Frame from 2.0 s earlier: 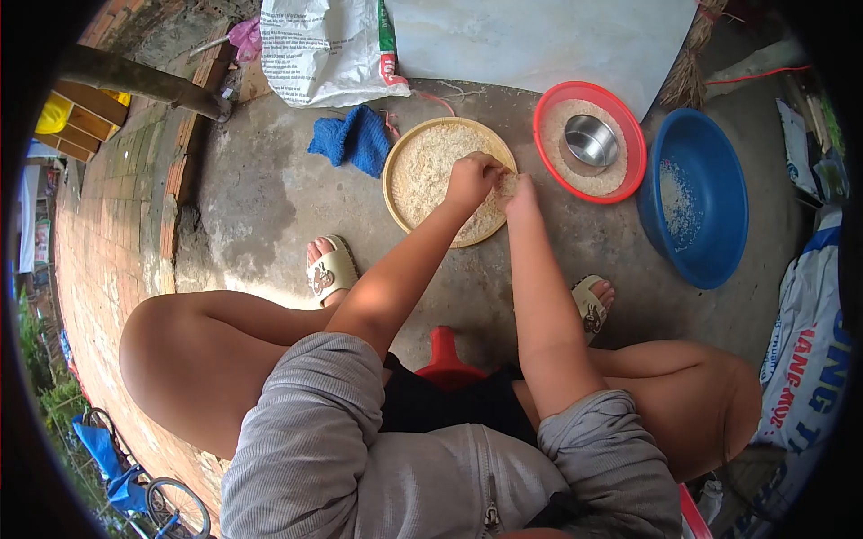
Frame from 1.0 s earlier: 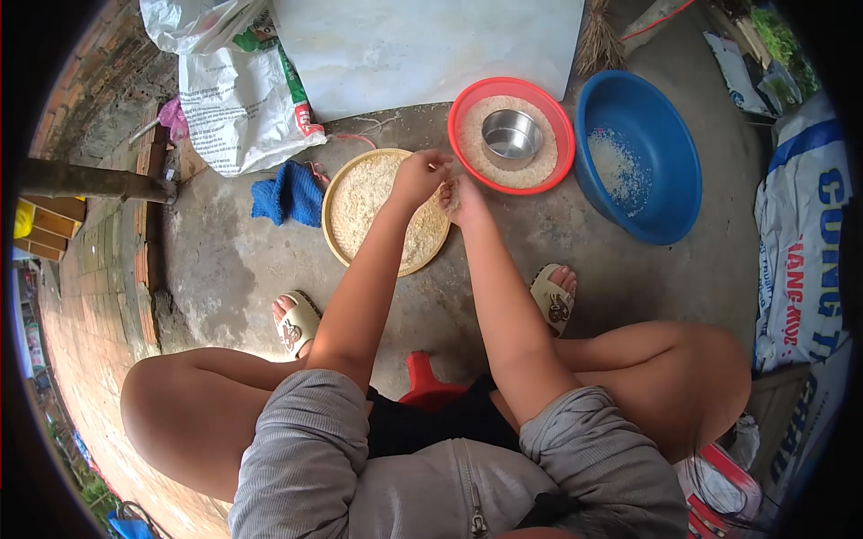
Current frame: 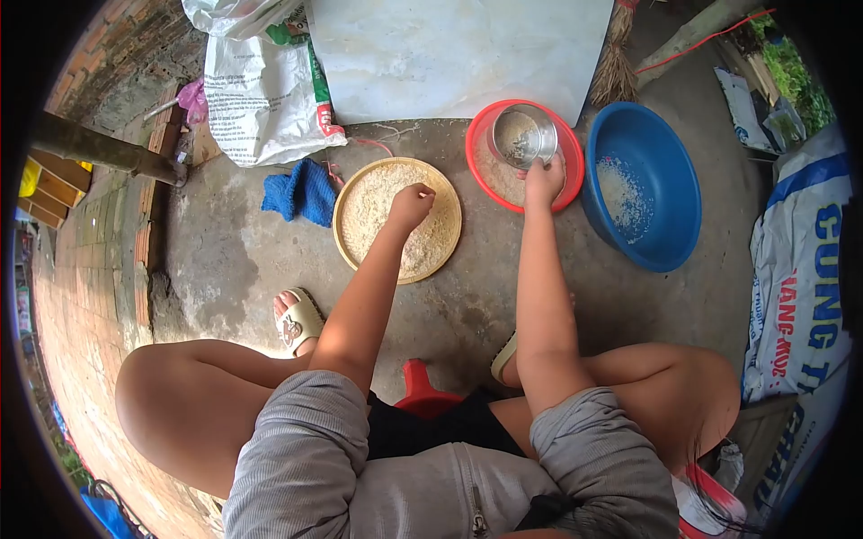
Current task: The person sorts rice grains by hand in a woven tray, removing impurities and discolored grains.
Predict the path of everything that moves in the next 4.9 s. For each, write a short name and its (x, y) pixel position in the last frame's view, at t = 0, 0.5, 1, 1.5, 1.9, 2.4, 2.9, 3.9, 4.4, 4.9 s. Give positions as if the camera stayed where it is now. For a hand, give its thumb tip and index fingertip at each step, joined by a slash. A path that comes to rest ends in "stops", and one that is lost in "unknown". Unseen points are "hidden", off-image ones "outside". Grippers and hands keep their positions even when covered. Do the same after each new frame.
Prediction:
small steel bowl: (523, 136) (433, 126) (425, 119) (421, 131) stops
left hand: (431, 198)/(432, 196) (412, 208)/(412, 205) (396, 215)/(397, 210) (358, 205)/(357, 199) (384, 223)/(384, 216) (412, 207)/(412, 197) (406, 228)/(411, 221) (434, 206)/(437, 196) (431, 232)/(440, 215) (439, 248)/(439, 246)
right hand: (537, 159)/(538, 150) (456, 138)/(452, 130) (434, 142)/(436, 135) (448, 194)/(448, 188) (460, 189)/(457, 183) (411, 189)/(399, 189) (454, 192)/(439, 190) (441, 190)/(431, 190) (464, 192)/(453, 191) (474, 194)/(461, 191)

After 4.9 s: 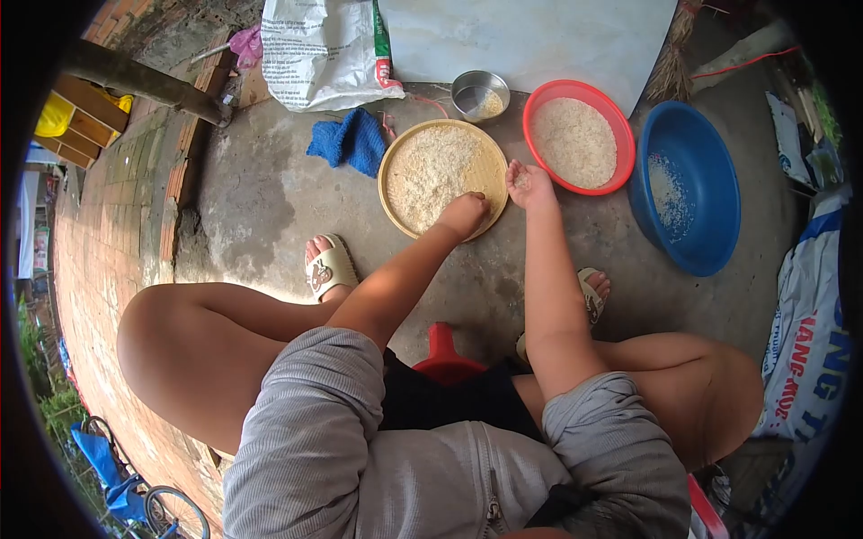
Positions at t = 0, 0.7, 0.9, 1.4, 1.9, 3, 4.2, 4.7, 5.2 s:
left hand: (485, 212)/(485, 211) (477, 153)/(483, 147) (477, 158)/(485, 143) (500, 192)/(504, 183) (483, 209)/(483, 208) (411, 138)/(411, 136) (487, 147)/(485, 146) (487, 167)/(485, 161) (467, 58)/(464, 50)
right hand: (526, 165)/(513, 160) (522, 175)/(512, 174) (523, 181)/(513, 181) (522, 178)/(511, 177) (521, 176)/(504, 172) (503, 129)/(500, 132) (513, 160)/(512, 159) (513, 153)/(502, 155) (480, 67)/(467, 63)

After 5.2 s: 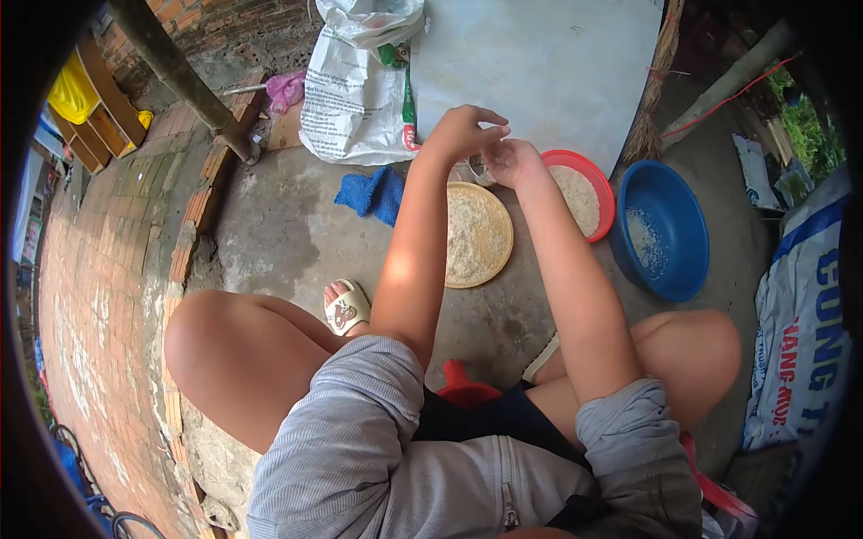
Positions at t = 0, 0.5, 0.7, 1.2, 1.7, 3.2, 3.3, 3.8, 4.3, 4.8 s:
left hand: (506, 133)/(501, 125) (467, 169)/(489, 170) (448, 179)/(464, 175) (440, 203)/(450, 202) (448, 207)/(460, 206) (450, 201)/(460, 201) (440, 201)/(452, 202) (445, 214)/(455, 215) (442, 206)/(452, 207) (446, 213)/(456, 213)
right hand: (504, 139)/(495, 135) (478, 172)/(475, 181) (457, 187)/(453, 181) (484, 229)/(476, 218) (469, 221)/(469, 218) (466, 225)/(468, 218) (463, 256)/(460, 249) (470, 230)/(470, 229) (483, 231)/(486, 222) (474, 215)/(475, 212)

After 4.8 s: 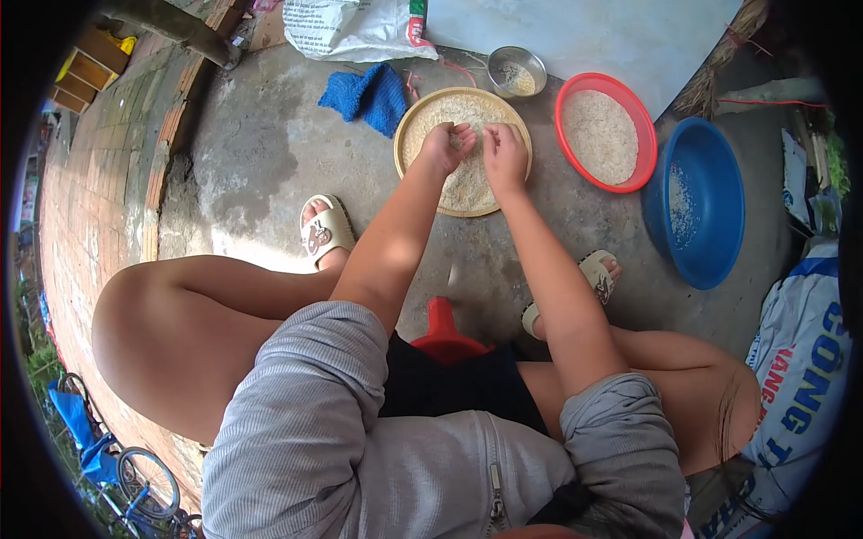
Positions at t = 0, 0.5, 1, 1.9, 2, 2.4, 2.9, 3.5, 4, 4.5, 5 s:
left hand: (452, 124)/(464, 126) (452, 119)/(467, 122) (460, 124)/(474, 126) (468, 123)/(481, 127) (466, 128)/(478, 132) (463, 132)/(473, 136) (464, 123)/(477, 125) (461, 129)/(472, 132) (458, 122)/(470, 123) (459, 127)/(472, 129) (479, 122)/(492, 127)
right hand: (485, 133)/(487, 130) (502, 158)/(502, 150) (496, 175)/(498, 170) (489, 148)/(494, 140) (498, 159)/(504, 151) (494, 175)/(496, 170) (497, 133)/(496, 129) (499, 142)/(499, 138) (504, 157)/(502, 150) (500, 169)/(496, 162) (511, 127)/(497, 126)

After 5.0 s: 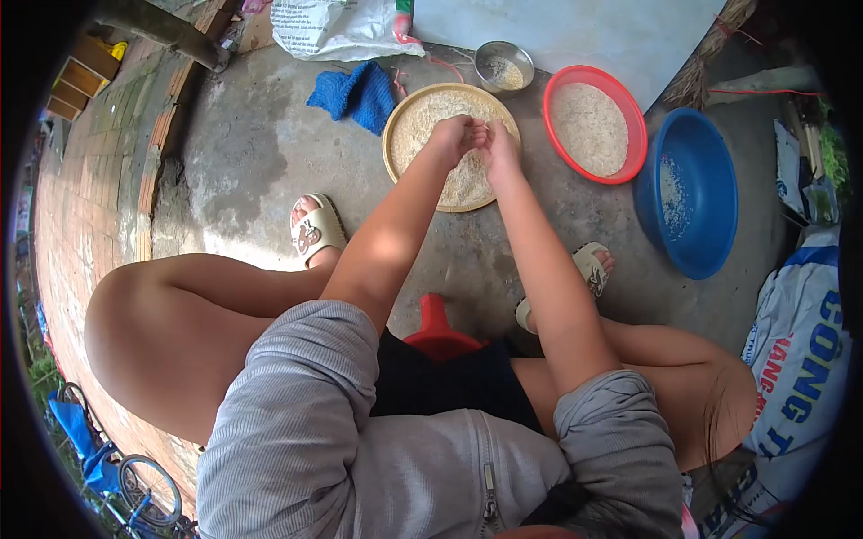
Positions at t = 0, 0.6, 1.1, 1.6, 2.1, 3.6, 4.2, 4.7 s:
left hand: (466, 116)/(480, 121) (469, 112)/(466, 113) (467, 163)/(469, 156) (479, 152)/(480, 146) (504, 152)/(506, 145) (425, 92)/(421, 91) (434, 118)/(436, 107) (460, 115)/(461, 107)
right hand: (499, 121)/(485, 121) (528, 142)/(516, 138) (518, 143)/(505, 140) (519, 138)/(507, 139) (512, 143)/(499, 143) (522, 48)/(510, 59) (497, 119)/(491, 123) (504, 115)/(490, 114)

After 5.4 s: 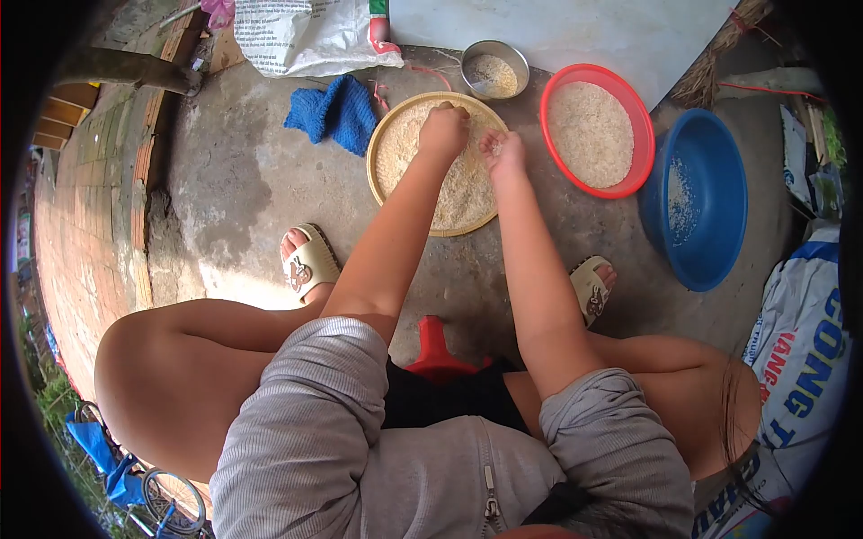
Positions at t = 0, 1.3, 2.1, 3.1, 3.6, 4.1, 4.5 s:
left hand: (463, 125)/(466, 117) (478, 126)/(478, 123) (475, 148)/(478, 139) (505, 180)/(509, 171) (490, 183)/(489, 179) (493, 148)/(495, 136) (444, 116)/(446, 108)
right hand: (506, 131)/(488, 129) (519, 133)/(500, 129) (526, 142)/(510, 138) (537, 155)/(528, 157) (535, 158)/(522, 154) (507, 152)/(495, 146) (544, 79)/(524, 93)

